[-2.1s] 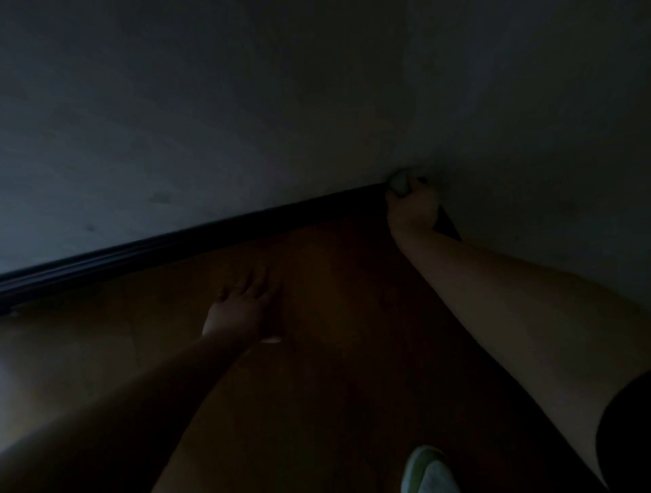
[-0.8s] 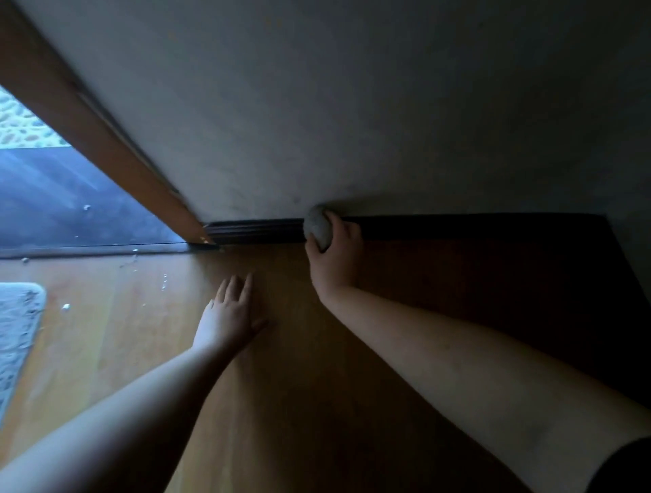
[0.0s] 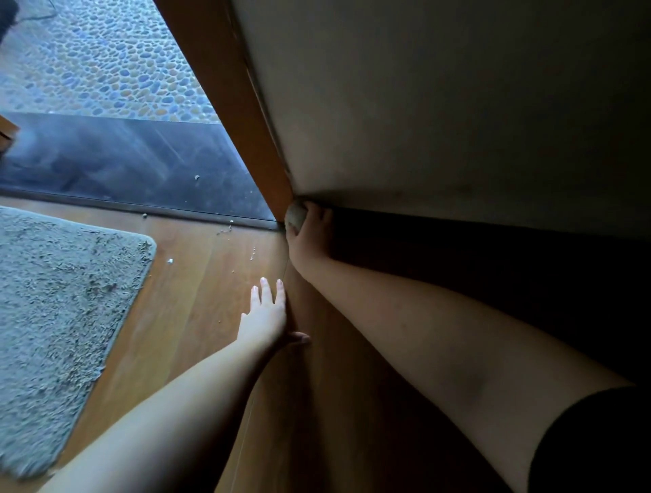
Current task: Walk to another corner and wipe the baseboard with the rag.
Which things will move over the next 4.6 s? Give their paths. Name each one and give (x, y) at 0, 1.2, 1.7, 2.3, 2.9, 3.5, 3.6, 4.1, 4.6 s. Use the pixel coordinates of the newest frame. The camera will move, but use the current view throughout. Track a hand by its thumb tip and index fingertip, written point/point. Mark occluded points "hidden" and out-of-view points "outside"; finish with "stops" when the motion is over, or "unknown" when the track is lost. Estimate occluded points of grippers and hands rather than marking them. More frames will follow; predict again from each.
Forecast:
gray rag: (297, 215) outside outside outside hidden hidden hidden hidden hidden
left hand: (309, 339)/(276, 279) outside outside outside unknown
right hand: (288, 225)/(304, 206) outside outside unknown

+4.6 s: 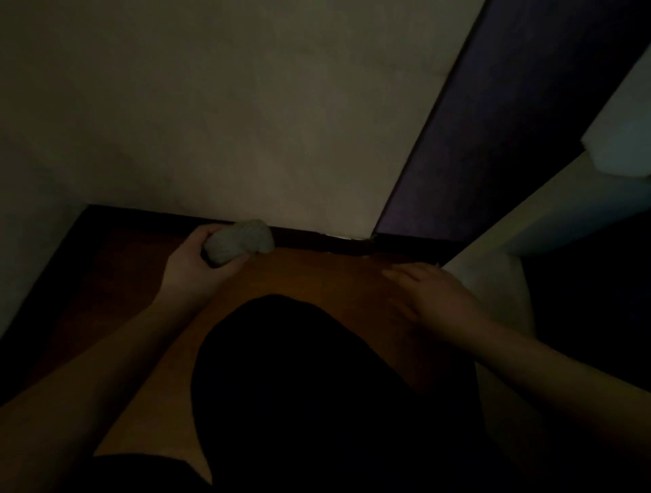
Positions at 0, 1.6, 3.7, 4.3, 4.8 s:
gray rag: (238, 242) (199, 269) (180, 243) (200, 247) (180, 240)
left hand: (251, 255)/(232, 232) (208, 280)/(189, 265) (185, 253)/(173, 245) (209, 257)/(189, 242) unknown
right hand: (388, 298)/(379, 266) (302, 323)/(301, 299) (248, 302)/(250, 281) (252, 306)/(250, 284) unknown

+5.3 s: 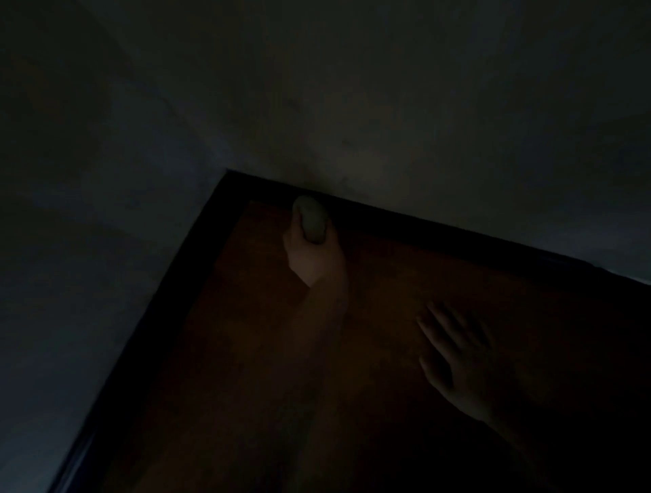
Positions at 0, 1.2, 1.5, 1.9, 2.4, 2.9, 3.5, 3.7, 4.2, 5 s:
gray rag: (311, 219) (285, 199) (279, 194) (379, 217) (419, 235) (526, 265) (422, 255) (495, 276) (515, 297) outside

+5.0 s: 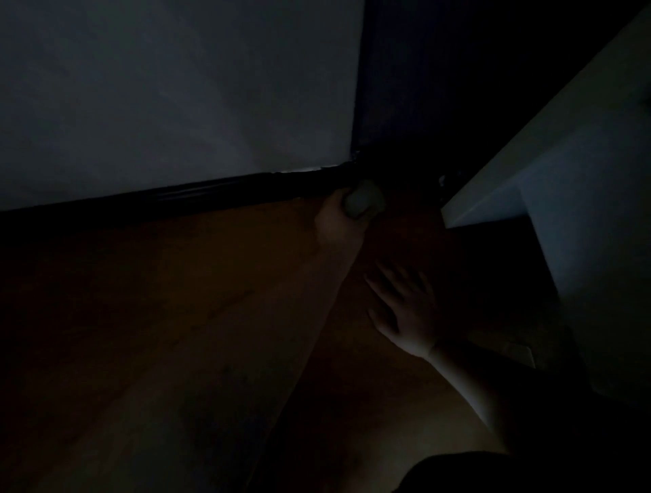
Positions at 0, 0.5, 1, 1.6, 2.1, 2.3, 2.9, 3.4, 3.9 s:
gray rag: (363, 200) (260, 213) (116, 225) (277, 197) (359, 190) (382, 187) (369, 181) (230, 214) (129, 239)
left hand: (374, 213)/(352, 194) (265, 217)/(242, 205) (132, 225)/(103, 235) (294, 193)/(267, 199) (373, 198)/(353, 194) (394, 197)/(372, 188) (377, 188)/(355, 177) (238, 219)/(218, 211) (139, 244)/(116, 238)

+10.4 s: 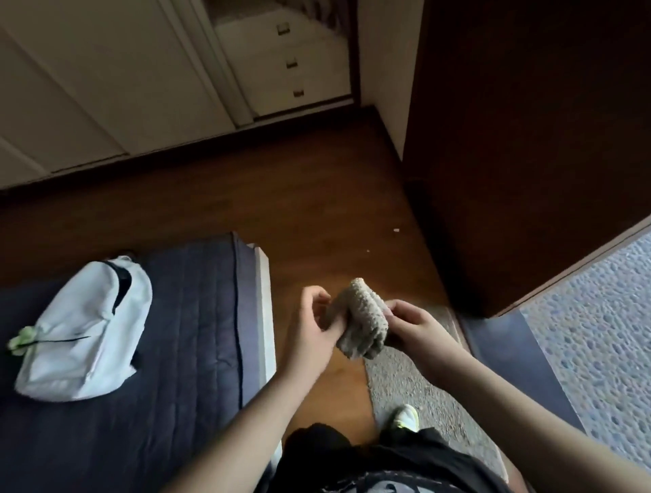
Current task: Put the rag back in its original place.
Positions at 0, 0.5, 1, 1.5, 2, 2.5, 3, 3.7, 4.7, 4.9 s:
gray rag: (359, 319) (276, 232) (241, 166) (264, 119) (225, 75) (169, 57) (144, 42) (30, 74) outside outside
left hand: (344, 310)/(331, 298) (269, 228)/(272, 226) (209, 170)/(219, 177) (235, 103)/(242, 116) (212, 69)/(222, 79) (161, 45)/(168, 63) (126, 40)/(134, 45) (7, 83)/(9, 86) outside outside
right hand: (377, 309)/(371, 320) (287, 230)/(287, 235) (258, 137)/(265, 151) (285, 103)/(287, 109) (230, 64)/(221, 62) (165, 51)/(164, 53) (146, 31)/(144, 36) (26, 57)/(21, 58) outside outside

